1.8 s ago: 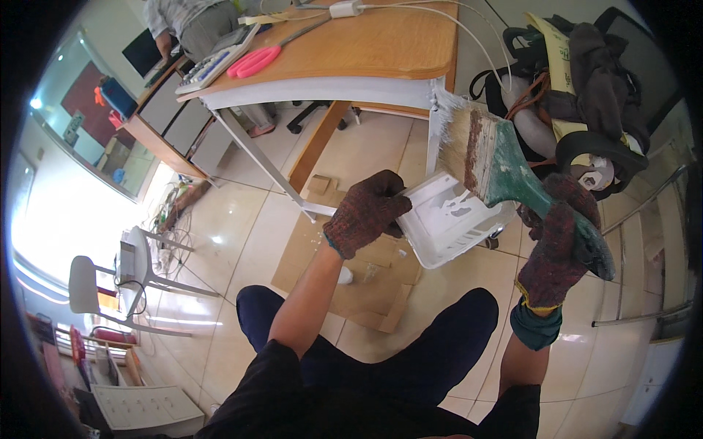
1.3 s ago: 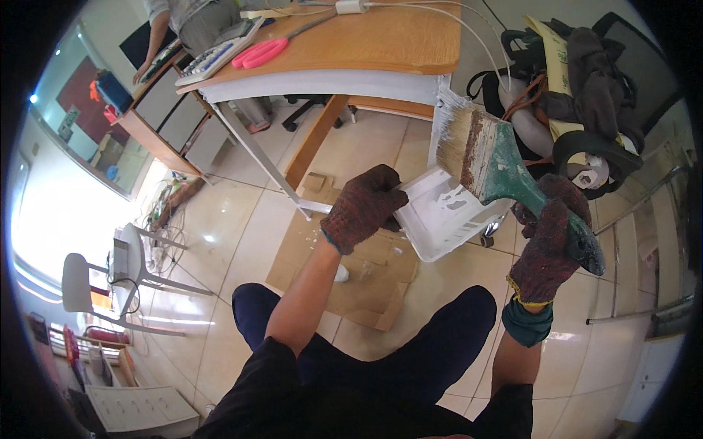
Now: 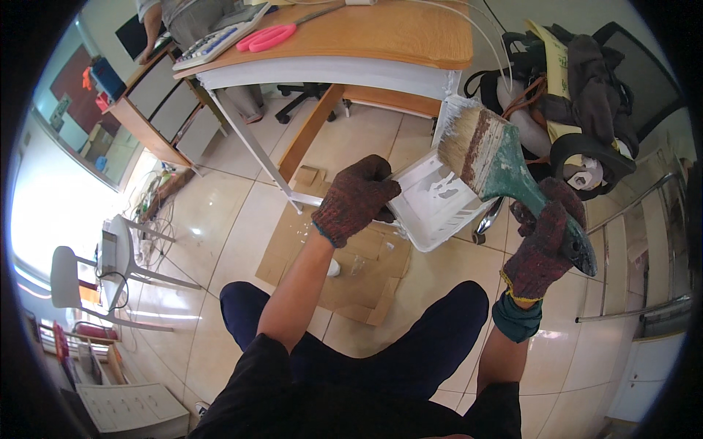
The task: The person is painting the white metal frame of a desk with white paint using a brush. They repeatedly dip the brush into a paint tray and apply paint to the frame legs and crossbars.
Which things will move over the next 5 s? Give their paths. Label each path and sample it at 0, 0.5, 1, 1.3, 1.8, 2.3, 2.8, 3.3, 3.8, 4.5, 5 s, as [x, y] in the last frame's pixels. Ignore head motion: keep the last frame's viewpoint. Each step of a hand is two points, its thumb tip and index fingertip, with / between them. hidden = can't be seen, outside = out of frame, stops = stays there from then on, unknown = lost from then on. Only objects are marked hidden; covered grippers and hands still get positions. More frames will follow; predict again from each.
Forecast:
wide green-handled paintbrush: [504, 167] [507, 167] [507, 166] [506, 167] [510, 166] [513, 165] [514, 167] [501, 193] [499, 198] [484, 146] [488, 160]
clear plastic paint tray: [437, 199] [438, 197] [438, 195] [437, 195] [438, 197] [437, 197] [433, 199] [427, 207] [416, 220] [408, 217] [406, 221]
left hand: [399, 187]/[391, 180] [399, 186]/[390, 179] [400, 184]/[390, 179] [399, 184]/[390, 178] [399, 185]/[389, 178] [398, 183]/[388, 177] [395, 185]/[386, 178] [397, 190]/[387, 186] [380, 207]/[374, 202] [365, 217]/[358, 212] [365, 219]/[358, 214]
right hand: [547, 203]/[553, 187] [544, 204]/[553, 186] [543, 208]/[554, 188] [538, 204]/[551, 186] [553, 212]/[558, 188] [553, 211]/[558, 189] [558, 209]/[559, 190] [536, 230]/[542, 211] [542, 228]/[537, 215] [534, 172]/[522, 159] [525, 183]/[520, 172]

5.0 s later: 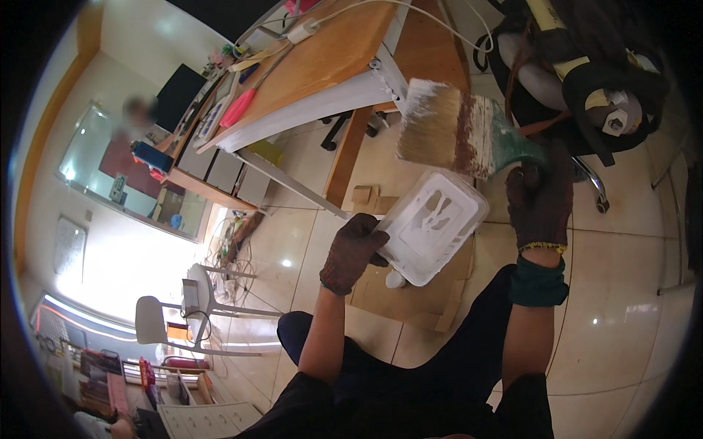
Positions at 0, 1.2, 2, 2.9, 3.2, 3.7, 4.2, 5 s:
wide green-handled paintbrush: [493, 137] [475, 131] [459, 259] [394, 252] [389, 272] [371, 291] [365, 284] [369, 276]
clear plastic paint tray: [432, 226] [430, 229] [401, 248] [378, 242] [377, 246] [370, 259] [379, 269] [371, 258]
left hand: [386, 233]/[383, 229] [386, 238]/[383, 234] [366, 259]/[364, 254] [351, 247]/[352, 243] [354, 246]/[359, 242] [349, 257]/[354, 251] [359, 266]/[366, 260] [349, 258]/[355, 253]
right hand: [543, 151]/[536, 139] [535, 143]/[516, 136] [508, 261]/[495, 258] [426, 259]/[420, 255] [406, 292]/[408, 284] [374, 317]/[388, 306] [367, 291]/[383, 284] [379, 281]/[389, 275]

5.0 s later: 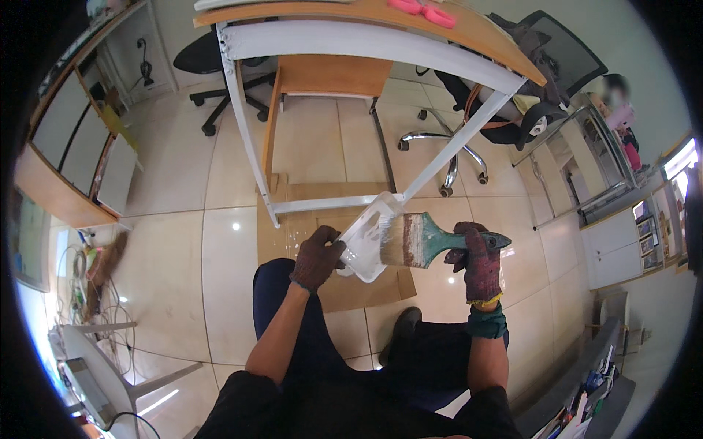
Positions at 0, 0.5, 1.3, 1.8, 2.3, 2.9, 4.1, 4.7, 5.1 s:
wide green-handled paintbrush: [432, 239] [412, 232] [429, 225] [497, 222] [352, 227] [331, 207] [354, 260] [361, 274] [346, 273]
clear plastic paint tray: [371, 237] [350, 233] [354, 250] [380, 274] [302, 251] [270, 237] [324, 260] stops
left hand: [342, 244]/[338, 239] [323, 250]/[318, 245] [325, 261]/[322, 259] [351, 277]/[348, 273] [280, 262]/[276, 259] [252, 252]/[248, 251] [302, 257]/[300, 256] [303, 254]/[301, 252] [301, 253]/[300, 247]
right hand: [470, 231]/[460, 228] [452, 222]/[439, 220] [478, 224]/[466, 214] [550, 237]/[539, 223] [380, 227]/[373, 221] [332, 205]/[330, 202] [387, 243]/[381, 247] [394, 252]/[385, 260] [373, 247]/[368, 257]

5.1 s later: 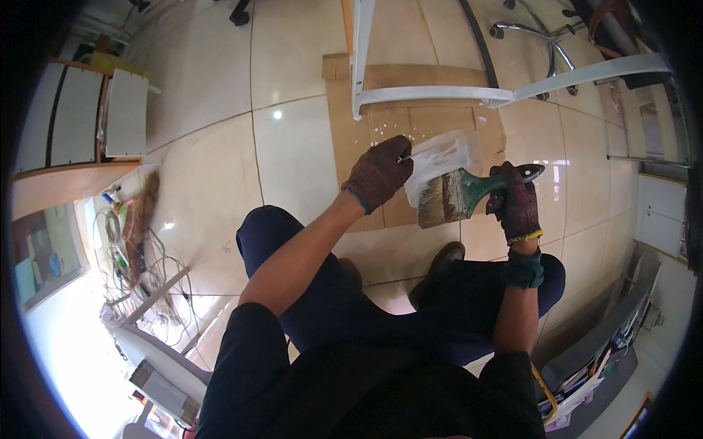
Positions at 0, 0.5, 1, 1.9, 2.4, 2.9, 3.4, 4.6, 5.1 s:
wide green-handled paintbrush: [469, 192] [462, 185] [473, 183] [463, 183] [467, 180] [472, 174] [547, 128] [410, 94] [406, 99]
clear plastic paint tray: [438, 167] [442, 165] [442, 138] [426, 122] [422, 117] [409, 109] [377, 139] [353, 193] [365, 195]
left hand: [408, 161]/[404, 153] [406, 157]/[407, 146] [400, 145]/[397, 133] [389, 132]/[384, 125] [385, 129]/[379, 121] [372, 123]/[369, 117] [328, 131]/[331, 121] [306, 186]/[310, 176] [320, 184]/[324, 176]
right hand: [508, 165]/[495, 173] [499, 158]/[486, 168] [515, 160]/[500, 166] [494, 178]/[488, 170] [507, 166]/[496, 163] [517, 163]/[504, 162] [606, 134]/[574, 121] [438, 78]/[430, 81] [431, 84]/[424, 85]

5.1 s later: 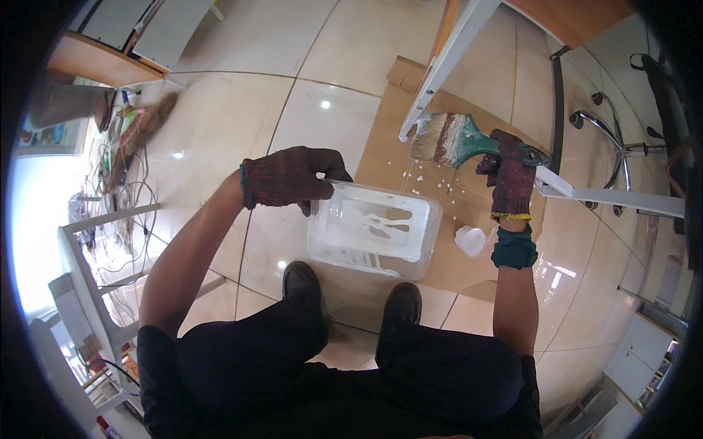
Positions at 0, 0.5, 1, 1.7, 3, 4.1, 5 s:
wide green-handled paintbrush: [469, 143] [474, 145] [501, 156] [492, 155] [478, 144] [526, 166] [524, 173]
clear plastic paint tray: [373, 229] [372, 235] [374, 241] [377, 247] [381, 248] [378, 251] [381, 255]
left hand: [328, 191]/[336, 184] [328, 197]/[340, 188] [331, 201]/[337, 195] [339, 206]/[350, 199] [343, 208]/[352, 203] [342, 210]/[342, 204] [346, 213]/[349, 209]
right hand: [505, 138]/[496, 138] [509, 138]/[498, 138] [533, 153]/[522, 152] [533, 162]/[522, 157] [523, 150]/[510, 145] [558, 175]/[550, 170] [554, 175]/[545, 173]

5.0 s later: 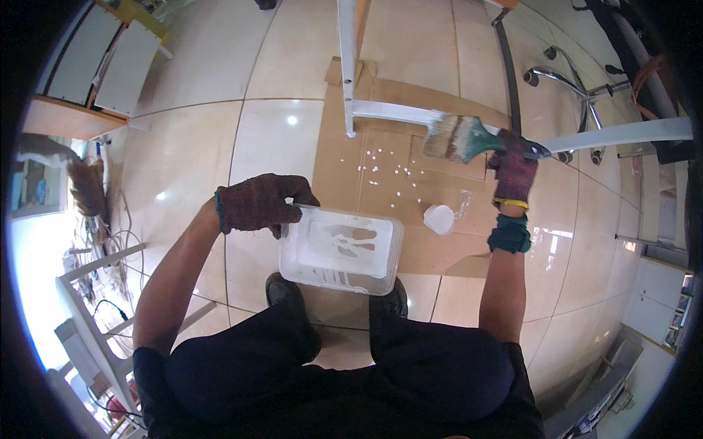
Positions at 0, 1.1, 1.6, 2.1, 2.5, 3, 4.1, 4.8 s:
wide green-handled paintbrush: [478, 139] [489, 134] [501, 133] [538, 154] [509, 145] [546, 195] [436, 210] [439, 226]
clear plastic paint tray: [341, 249] [344, 250] [342, 251] [337, 253] [342, 251] [364, 235] [412, 178] [413, 183]
left hand: [297, 215]/[301, 210] [301, 216]/[315, 207] [299, 216]/[307, 210] [295, 218]/[308, 209] [299, 216]/[312, 207] [326, 201]/[336, 191] [364, 174]/[366, 155] [359, 175]/[364, 158]
right hand: [510, 133]/[501, 134] [525, 129]/[515, 128] [538, 132]/[522, 129] [565, 151]/[555, 149] [542, 142]/[531, 142] [568, 200]/[569, 196] [482, 187]/[468, 195] [488, 212]/[470, 215]

